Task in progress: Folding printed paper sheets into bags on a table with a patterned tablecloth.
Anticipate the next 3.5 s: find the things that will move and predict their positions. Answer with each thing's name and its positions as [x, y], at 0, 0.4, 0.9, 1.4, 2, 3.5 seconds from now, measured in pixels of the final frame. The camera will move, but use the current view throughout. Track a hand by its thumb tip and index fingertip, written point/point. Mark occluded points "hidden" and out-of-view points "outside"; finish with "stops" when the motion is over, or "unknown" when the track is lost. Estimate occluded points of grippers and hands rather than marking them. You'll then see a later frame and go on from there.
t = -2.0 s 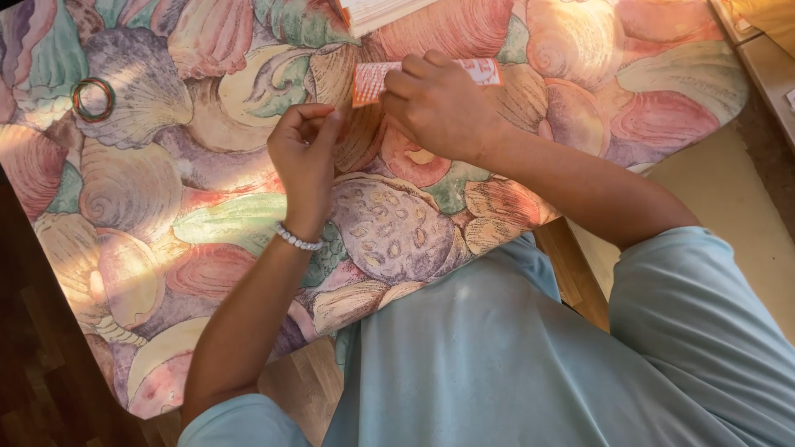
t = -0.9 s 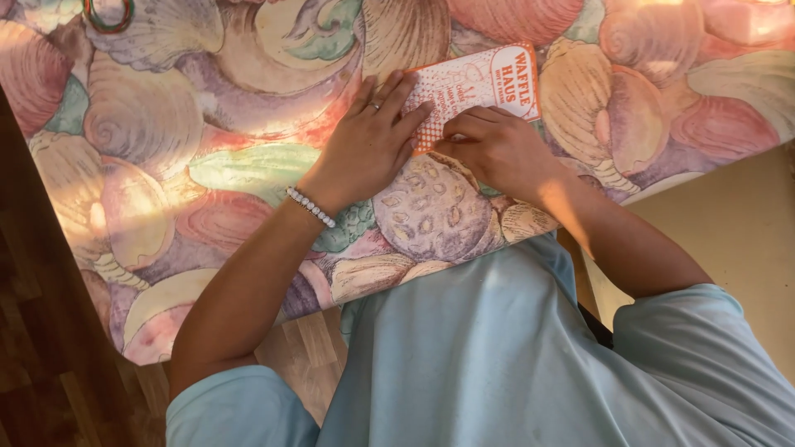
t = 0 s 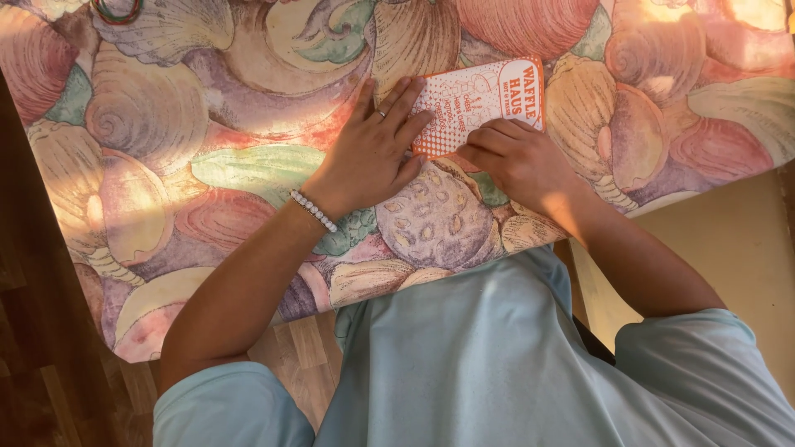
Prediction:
right hand: [467, 156]/[459, 149] [501, 148]/[479, 147] [509, 140]/[491, 140] [490, 122]/[477, 105] [510, 75]/[495, 57] [517, 89]/[506, 48]

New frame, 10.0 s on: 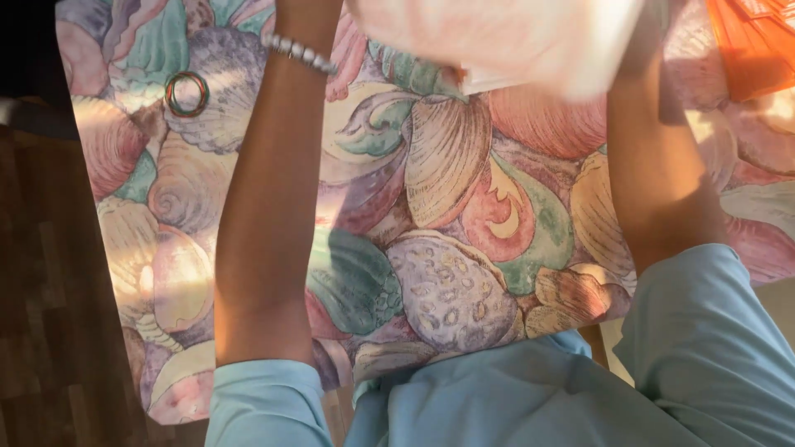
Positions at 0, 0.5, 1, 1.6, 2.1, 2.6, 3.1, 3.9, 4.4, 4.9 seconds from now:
unfolded Waffle Haus printed paper sheet: [513, 83] [488, 113] [492, 128] [484, 128] [486, 125] [489, 128] [510, 110] [494, 116] [496, 110] [488, 133]

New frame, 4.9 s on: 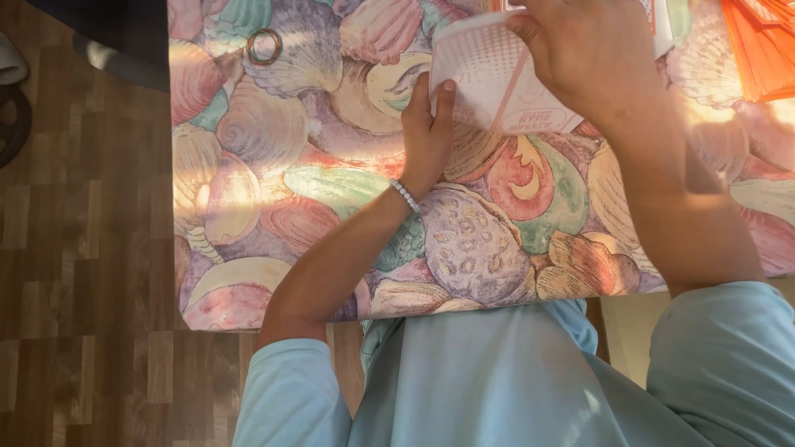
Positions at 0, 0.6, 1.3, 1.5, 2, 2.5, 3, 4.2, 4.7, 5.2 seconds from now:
unfolded Waffle Haus printed paper sheet: [522, 75] [516, 196] [512, 192] stops
left hand: [448, 85]/[452, 87] [432, 131]/[420, 111] [449, 145]/[451, 146] [448, 144]/[449, 149] [447, 146]/[444, 149] [432, 144]/[438, 146] [426, 149]/[445, 140] [436, 153]/[432, 157] [433, 152]/[439, 152] [443, 175]/[460, 146]
right hand: [514, 14]/[536, 8] [487, 131]/[517, 143] [485, 142]/[475, 134] [481, 141]/[475, 139] [488, 137]/[481, 142] [498, 137]/[475, 136] [493, 149]/[471, 141] [488, 152]/[482, 157] [491, 149]/[459, 147] [490, 155]/[483, 161]

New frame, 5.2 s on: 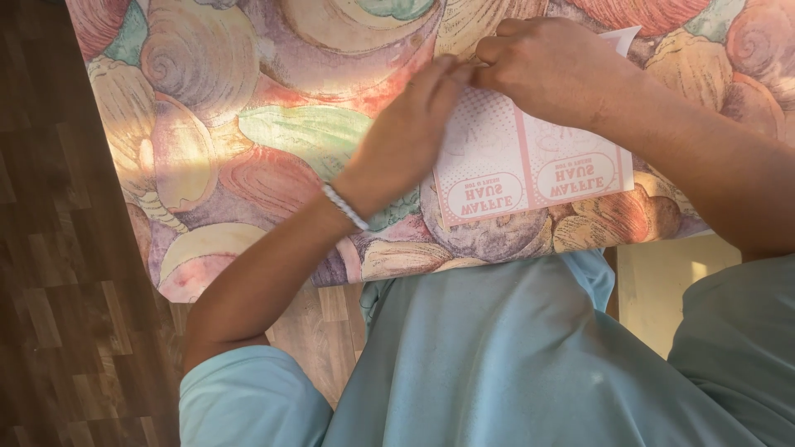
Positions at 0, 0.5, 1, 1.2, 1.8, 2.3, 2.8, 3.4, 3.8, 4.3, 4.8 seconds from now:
left hand: [443, 109]/[465, 67] [450, 112]/[465, 75] [450, 107]/[471, 66] [456, 106]/[472, 62] [457, 107]/[483, 59] [458, 103]/[493, 60] [471, 90]/[510, 57] [496, 90]/[505, 66] [496, 95]/[531, 50] stops
right hand: [506, 76]/[495, 85] [509, 69]/[494, 67] [523, 65]/[518, 72] [581, 38]/[562, 42] [598, 46]/[569, 52] [608, 51]/[546, 52] [602, 50]/[543, 51] [592, 42]/[579, 55] [613, 48]/[576, 41] [581, 38]/[617, 53] [680, 32]/[682, 63]

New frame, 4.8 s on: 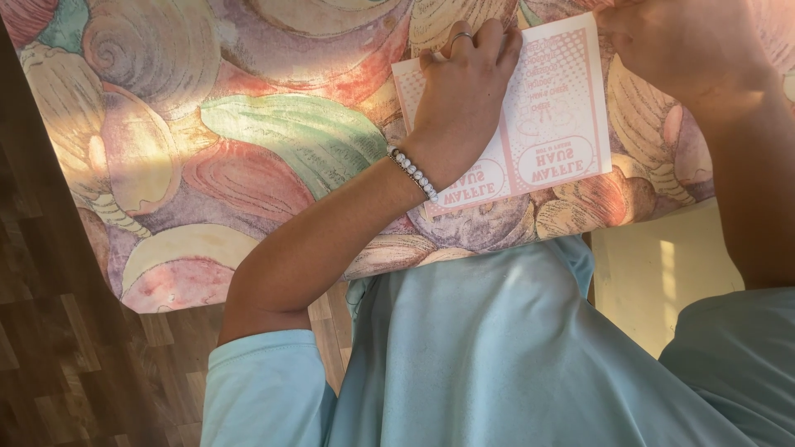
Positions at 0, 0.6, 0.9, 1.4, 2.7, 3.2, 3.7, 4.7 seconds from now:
unfolded Waffle Haus printed paper sheet: [502, 117] [499, 123] [496, 124] [502, 117] [592, 26] [573, 33] [517, 129] [478, 121]
left hand: [470, 82]/[501, 33] [430, 78]/[451, 51] [442, 74]/[458, 61] [507, 100]/[500, 18] [524, 48]/[512, 52] [527, 46]/[514, 57] [383, 64]/[390, 42] [423, 98]/[391, 25]
right hand: [646, 14]/[649, 45] [599, 25]/[573, 19] [494, 58]/[494, 69] [592, 31]/[580, 44] outside unknown

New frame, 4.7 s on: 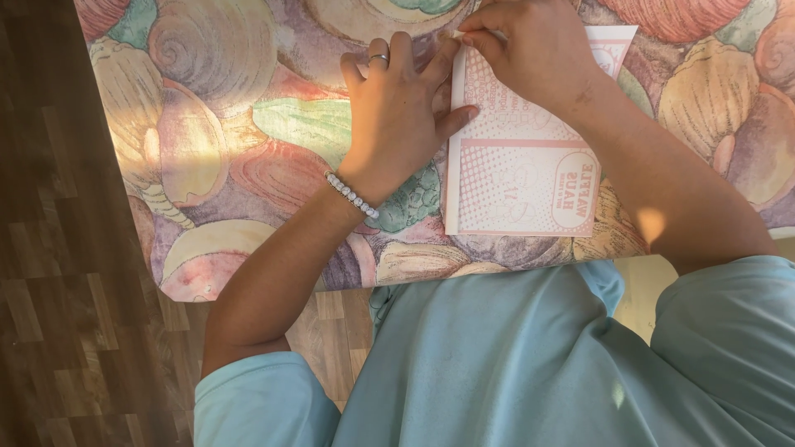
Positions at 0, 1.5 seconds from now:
right hand: [466, 33]/[466, 30] [506, 57]/[512, 61]

